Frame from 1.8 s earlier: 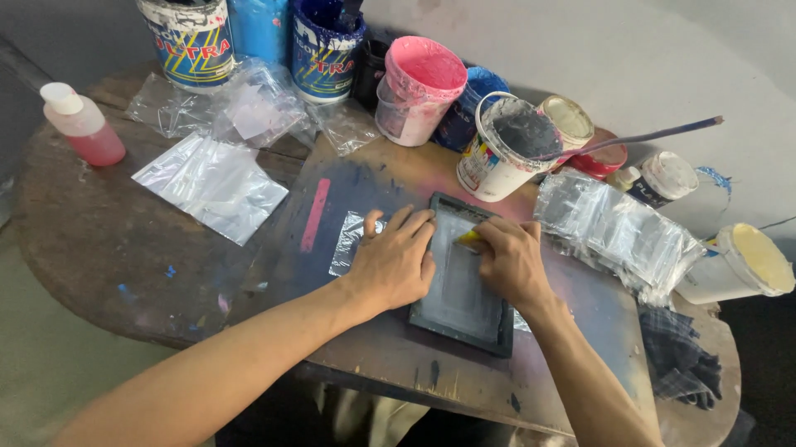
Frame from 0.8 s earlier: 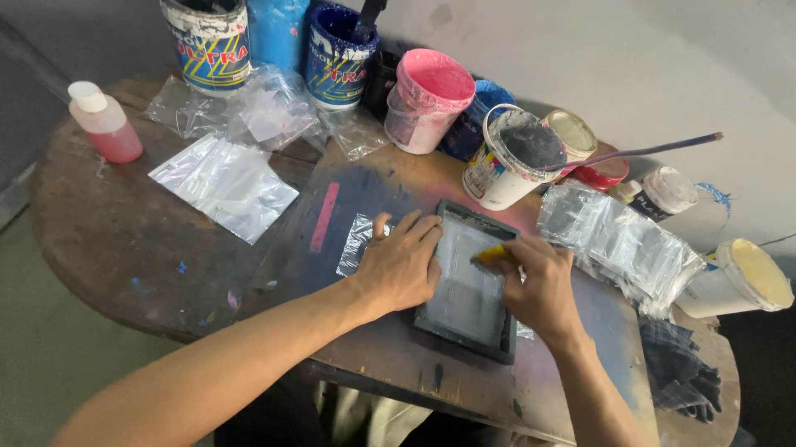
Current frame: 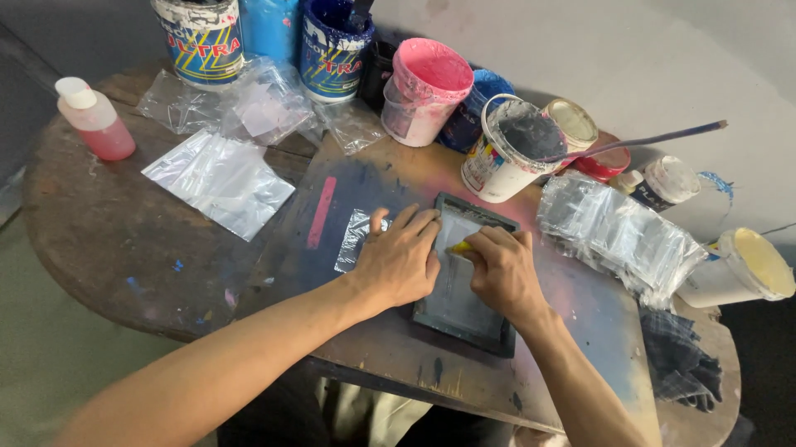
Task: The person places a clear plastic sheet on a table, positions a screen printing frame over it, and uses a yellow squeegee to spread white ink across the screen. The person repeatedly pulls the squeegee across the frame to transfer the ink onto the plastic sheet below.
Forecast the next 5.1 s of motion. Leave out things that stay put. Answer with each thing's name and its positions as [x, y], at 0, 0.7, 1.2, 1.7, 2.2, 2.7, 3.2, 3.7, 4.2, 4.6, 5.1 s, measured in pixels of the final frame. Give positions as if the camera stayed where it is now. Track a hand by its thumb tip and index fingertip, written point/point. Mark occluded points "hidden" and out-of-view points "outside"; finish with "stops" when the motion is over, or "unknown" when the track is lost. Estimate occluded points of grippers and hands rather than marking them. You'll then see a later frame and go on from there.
yellow squeegee: [461, 248] [457, 306] [484, 221] [474, 240] [466, 291] [467, 297] [515, 276] stops
left hand: [431, 250]/[438, 225] [427, 255]/[437, 228] [429, 249]/[437, 225] [432, 251]/[438, 225] [431, 250]/[437, 226] [429, 254]/[437, 226] [430, 254]/[436, 227] [436, 250]/[434, 227] [449, 238]/[415, 235] [436, 244]/[414, 252] [439, 240]/[418, 249]
right hand: [462, 250]/[466, 250] [467, 304]/[462, 314] [485, 225]/[489, 221] [477, 243]/[479, 244] [468, 294]/[469, 298] [483, 301]/[475, 304] [520, 274]/[529, 259] [561, 269]/[563, 245] [530, 312]/[552, 254] [530, 316]/[548, 263] [530, 316]/[548, 264]

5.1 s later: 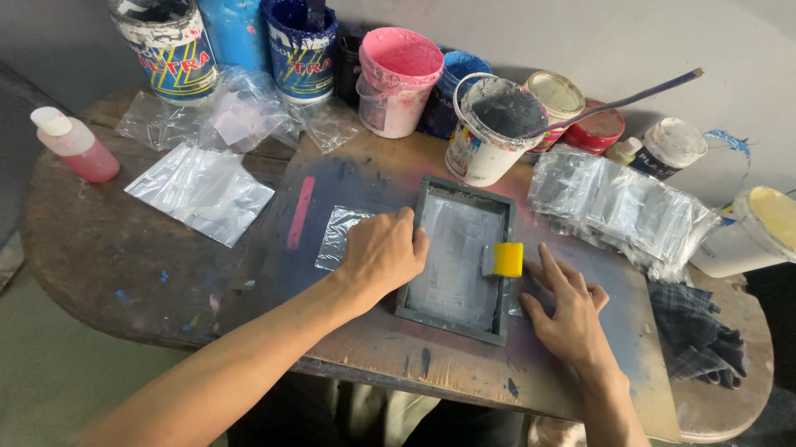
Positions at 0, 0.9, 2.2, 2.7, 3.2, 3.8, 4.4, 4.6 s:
dark screen printing frame: [458, 258] [458, 259] [401, 249] stops
left hand: [422, 228]/[402, 240] [419, 228]/[401, 242] [357, 214]/[336, 229] stops

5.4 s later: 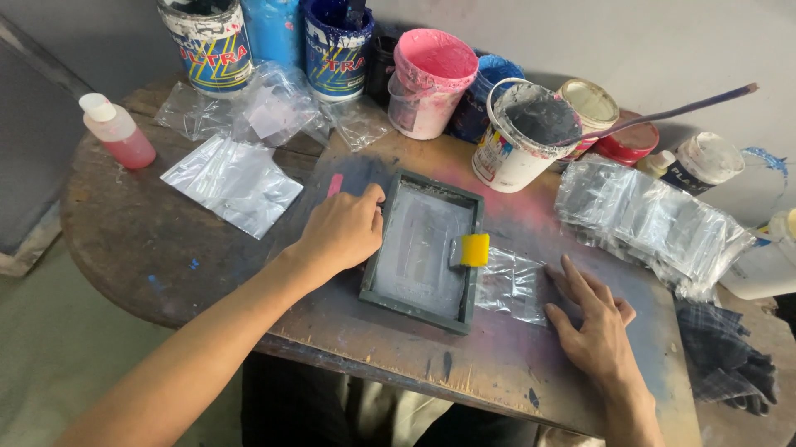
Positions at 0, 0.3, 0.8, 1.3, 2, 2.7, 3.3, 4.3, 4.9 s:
yellow squeegee: [473, 251] [473, 251] [473, 251] [473, 251] [475, 250] [433, 202] [430, 214] [432, 265] [439, 202]
left hand: [371, 211]/[377, 202] [371, 213]/[378, 201] [384, 210]/[380, 202] [385, 215]/[388, 182] [385, 216]/[391, 196] [378, 213]/[385, 193] [381, 214]/[389, 192] [381, 219]/[390, 196] [379, 215]/[389, 188]
right hand: [550, 310]/[563, 254] [552, 311]/[562, 257] [550, 309]/[562, 256] [551, 310]/[563, 254] [478, 246]/[495, 255] [438, 198]/[437, 188] [441, 213]/[441, 213] [439, 265]/[433, 261] [446, 200]/[447, 194]

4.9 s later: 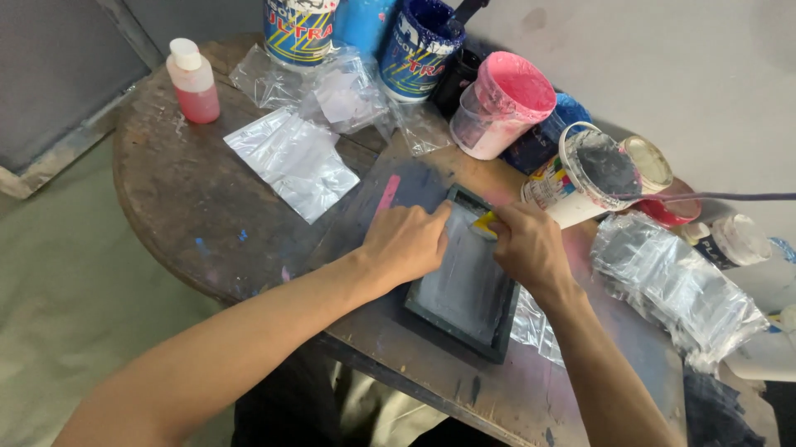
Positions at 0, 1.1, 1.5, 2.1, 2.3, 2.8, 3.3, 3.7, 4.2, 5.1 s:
yellow squeegee: [484, 225] [464, 299] [496, 256] [483, 229] [480, 238] [469, 271] [458, 300] [498, 233] [484, 232] [458, 303]
right hand: [491, 224]/[493, 219] [487, 303]/[477, 311] [504, 256]/[507, 253] [489, 228]/[493, 225] [489, 239]/[487, 241] [481, 270]/[475, 275] [478, 298]/[469, 302] [505, 233]/[509, 223] [491, 233]/[490, 235] [478, 301]/[468, 308]

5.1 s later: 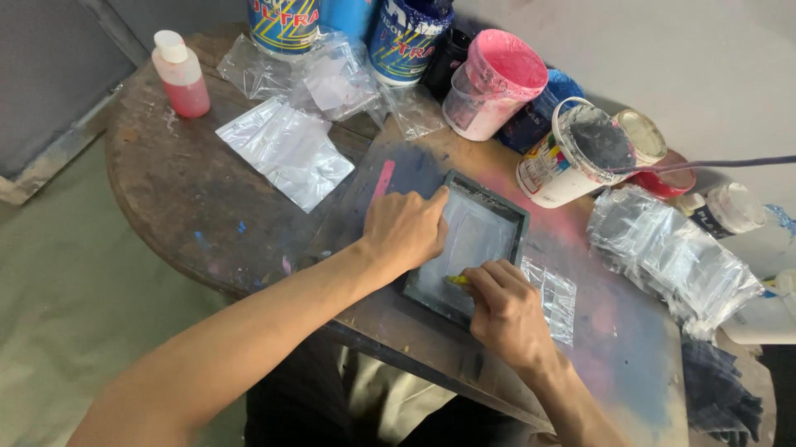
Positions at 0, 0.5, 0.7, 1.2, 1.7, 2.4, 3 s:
yellow squeegee: [458, 281] [489, 205] [480, 202] [464, 260] [461, 280] [520, 255] [518, 260]
left hand: [437, 215]/[444, 187] [433, 211]/[444, 189] [432, 211]/[444, 185] [433, 211]/[444, 188] [438, 213]/[446, 185] [436, 214]/[445, 192] [447, 210]/[423, 212]
right hand: [477, 277]/[467, 285] [496, 205]/[498, 198] [486, 201]/[488, 198] [476, 261]/[470, 262] [471, 278]/[469, 284] [525, 254]/[532, 238] [596, 310]/[607, 267]

